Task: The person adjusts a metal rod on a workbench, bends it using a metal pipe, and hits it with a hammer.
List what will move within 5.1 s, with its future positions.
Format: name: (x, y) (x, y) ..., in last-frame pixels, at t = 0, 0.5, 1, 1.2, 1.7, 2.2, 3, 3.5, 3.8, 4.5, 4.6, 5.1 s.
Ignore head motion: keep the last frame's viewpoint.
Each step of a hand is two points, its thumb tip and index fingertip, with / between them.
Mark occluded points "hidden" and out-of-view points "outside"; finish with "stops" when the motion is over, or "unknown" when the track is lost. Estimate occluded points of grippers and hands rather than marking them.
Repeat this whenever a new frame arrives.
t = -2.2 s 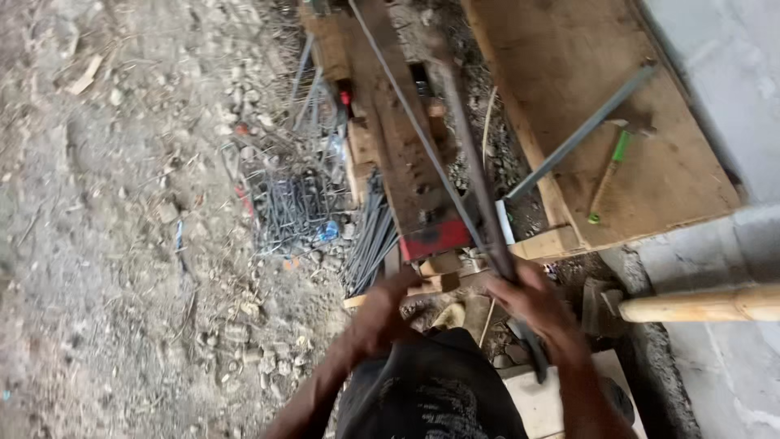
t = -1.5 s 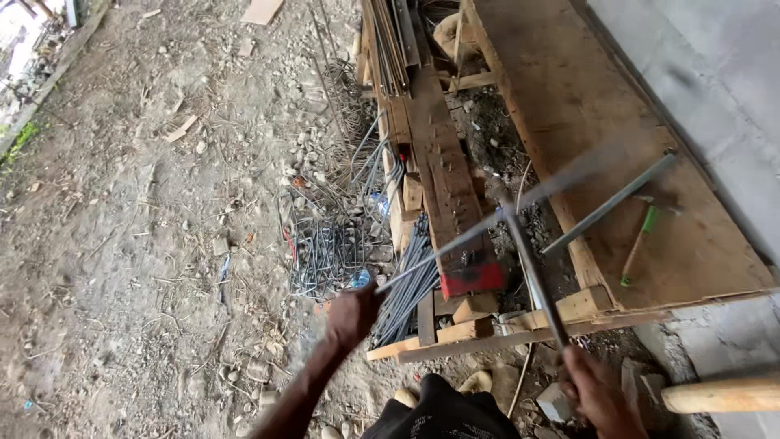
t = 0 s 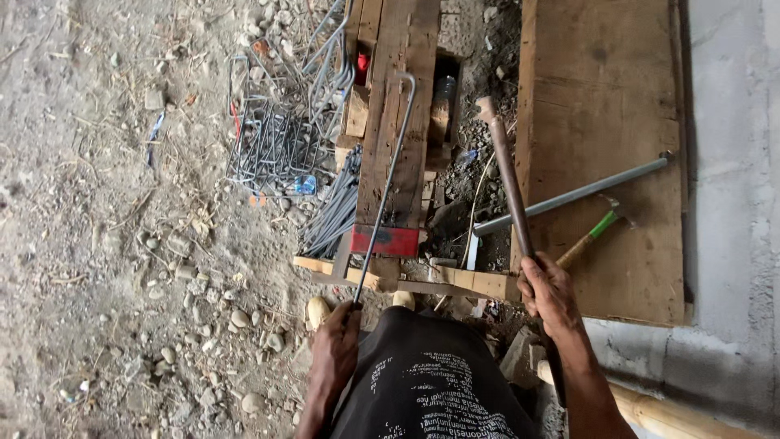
thin grey steel rod with hooked end: (375, 232) (382, 235) (387, 239) (388, 235) (386, 240) stops
rusty metal bending pipe: (526, 244) (515, 251) (493, 226) (490, 218) (488, 192) (486, 191) (527, 262) (526, 264) (526, 264) (522, 281) (518, 287) (514, 300)
left hand: (357, 313)/(362, 305) (376, 304)/(380, 298) (381, 311)/(382, 301) (385, 303)/(379, 289) (376, 314)/(388, 320) (373, 317)/(386, 321) (373, 324)/(385, 324) (375, 323)/(382, 320) stops
right hand: (524, 262)/(522, 273) (512, 261)/(507, 265) (498, 235)/(495, 246) (496, 230)/(492, 241) (486, 206)/(489, 203) (480, 200)/(481, 197) (521, 256)/(533, 271) (514, 262)/(532, 273) (513, 261)/(530, 269) (512, 282)/(527, 297) (510, 288)/(528, 298) (499, 298)/(517, 311)

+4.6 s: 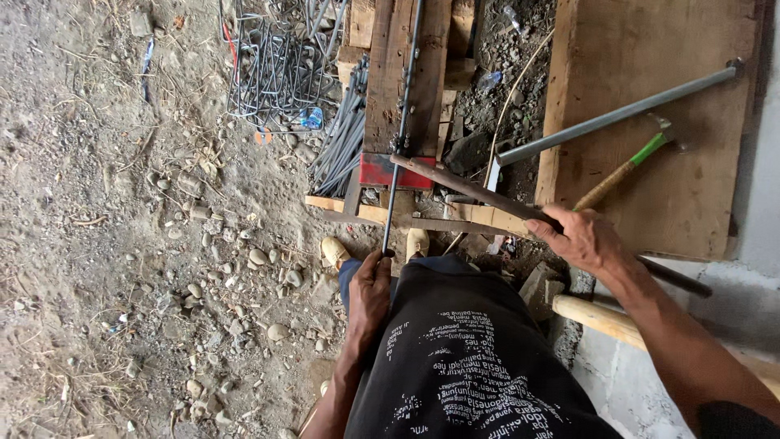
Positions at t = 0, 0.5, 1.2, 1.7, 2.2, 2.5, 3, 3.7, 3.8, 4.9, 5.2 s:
thin grey steel rod with hooked end: (395, 174) (395, 176) (395, 177) (393, 183) (390, 183) (389, 189) (391, 180) (381, 170) (383, 170) (374, 155) (375, 157)
rusty metal bending pipe: (542, 221) (538, 234) (534, 232) (514, 255) (489, 284) (479, 287) (401, 284) (404, 312) (403, 313) (348, 305) (319, 299)
left hand: (387, 259)/(393, 250) (386, 260)/(392, 251) (375, 292)/(376, 310) (339, 324)/(343, 337) (285, 336)/(272, 359) (269, 330)/(250, 346) (164, 236)/(190, 231) (190, 246)/(177, 261) (188, 239)/(168, 243) (163, 127)/(150, 139) (160, 119)/(145, 125)
right hand: (533, 222)/(552, 232) (521, 232)/(539, 246) (534, 240)/(548, 257) (524, 270)/(523, 277) (498, 299)/(506, 318) (488, 308)/(490, 333) (380, 301)/(374, 329) (401, 319)/(393, 348) (399, 322)/(398, 335) (342, 309)/(319, 333) (315, 296)/(294, 322)

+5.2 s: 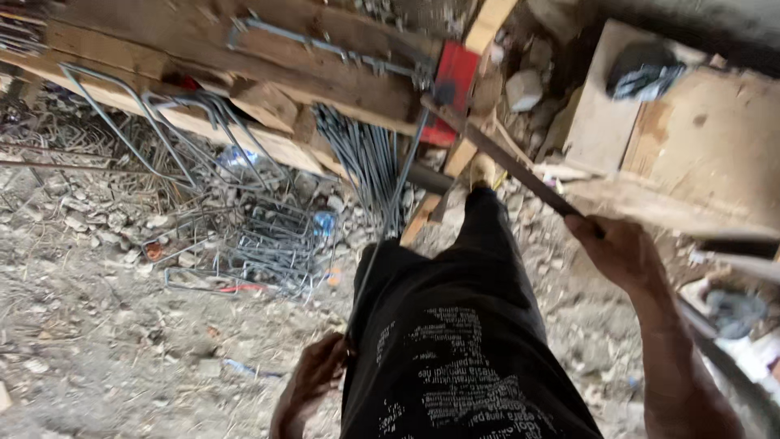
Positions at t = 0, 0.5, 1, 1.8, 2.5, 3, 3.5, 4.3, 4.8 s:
thin grey steel rod with hooked end: (420, 127) (415, 127) (423, 127) (425, 126) (408, 119) (459, 70) outside hidden hidden
rusty metal bending pipe: (573, 217) (576, 235) (615, 133) (611, 149) (563, 24) (538, 42) (541, 27) outside outside
left hand: (347, 344)/(348, 361) (335, 337)/(342, 351) (348, 334)/(355, 348) (346, 355)/(355, 345) outside unknown
right hand: (570, 221)/(593, 250) (557, 228)/(574, 260) (620, 135)/(634, 159) (629, 155)/(652, 168) (587, 46)/(589, 63) (569, 68)/(568, 81) (565, 54)/(571, 80) outside outside

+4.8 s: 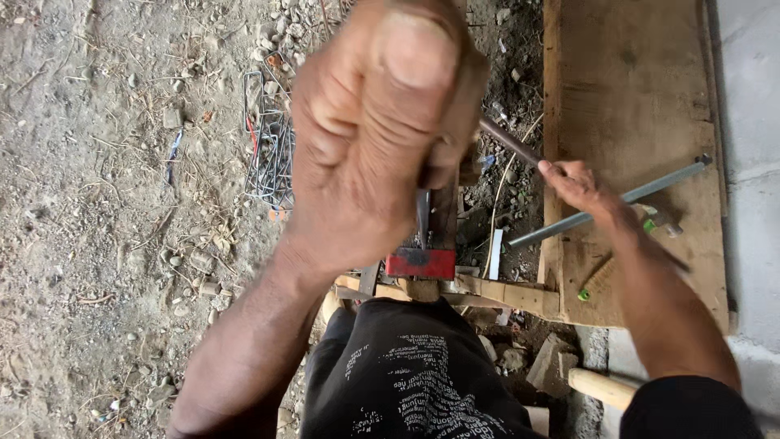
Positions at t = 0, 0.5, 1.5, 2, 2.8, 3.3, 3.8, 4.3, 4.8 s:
thin grey steel rod with hooked end: (423, 229) (520, 71) (452, 246) (456, 241) (437, 217) (431, 223) stops
rusty metal bending pipe: (555, 174) (767, 209) (586, 121) (502, 109) (403, 117) (361, 152) (390, 158) (478, 238) (475, 244)
left hand: (431, 59)/(460, 112) (410, 134)/(428, 112) (423, 93)/(348, 111) unknown
right hand: (544, 165)/(552, 189) (614, 129)/(612, 141) (566, 145)/(602, 148) (473, 117)/(475, 116) (384, 139)/(391, 123) (355, 175)/(361, 164) (394, 181)/(403, 173) (478, 247)/(488, 245) (477, 252)/(491, 257)

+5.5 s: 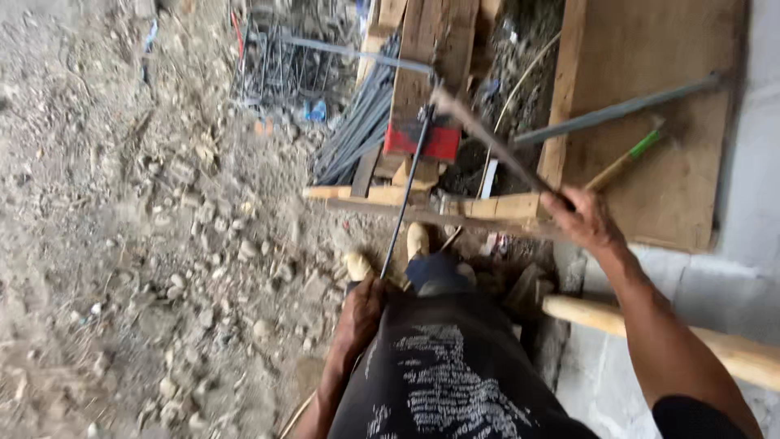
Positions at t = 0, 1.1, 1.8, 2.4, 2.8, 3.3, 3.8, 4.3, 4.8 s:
rusty metal bending pipe: (542, 189) (551, 195) (543, 208) (543, 214) (495, 264) (477, 270) (485, 266) (466, 276) (450, 281)
left hand: (380, 277)/(387, 291) (379, 278)/(387, 293) (375, 284)/(382, 302) (361, 299)/(360, 321) (289, 261)/(279, 281) (275, 229)/(262, 245) (268, 231)/(262, 249) (260, 233)/(246, 248) (239, 200)/(226, 216)
right hand: (543, 200)/(549, 216) (538, 195)/(555, 205) (545, 220)/(556, 232) (549, 230)/(566, 256) (494, 273)/(504, 289) (473, 271)/(475, 302) (476, 269)/(484, 291) (459, 275)/(467, 297) (440, 282)/(443, 315)

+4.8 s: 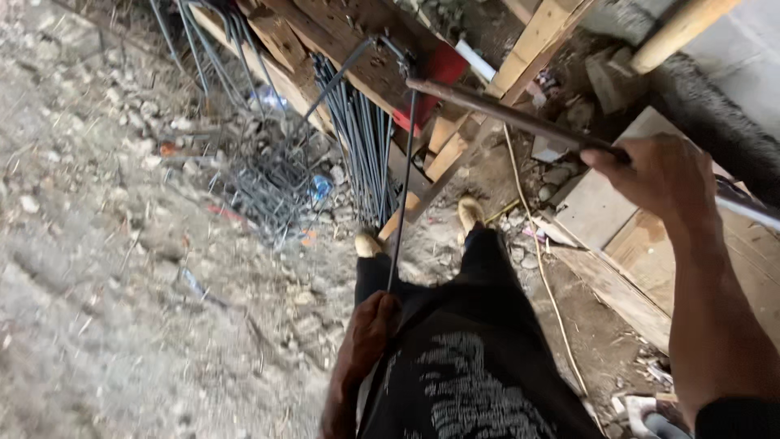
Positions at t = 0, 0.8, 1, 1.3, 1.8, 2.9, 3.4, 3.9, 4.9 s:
thin grey steel rod with hooked end: (402, 59) (409, 51) (408, 53) (404, 49) (406, 50) (410, 46) (400, 44) (245, 4) outside
rusty metal bending pipe: (591, 145) (527, 231) (526, 236) (531, 230) (507, 245) (507, 234) (524, 218) (541, 57) outside
left hand: (389, 294)/(395, 313) (284, 252)/(291, 258) (290, 245)/(293, 258) (291, 241)/(288, 258) (287, 232)/(288, 249) (280, 239)/(284, 251) (270, 239)/(281, 246) (168, 172)/(191, 150) outside
right hand: (587, 155)/(621, 172) (514, 232)/(531, 262) (512, 231)/(527, 268) (517, 234)/(533, 260) (494, 242)/(513, 266) (498, 239)/(510, 263) (521, 234)/(533, 267) (512, 127)/(519, 153) outside

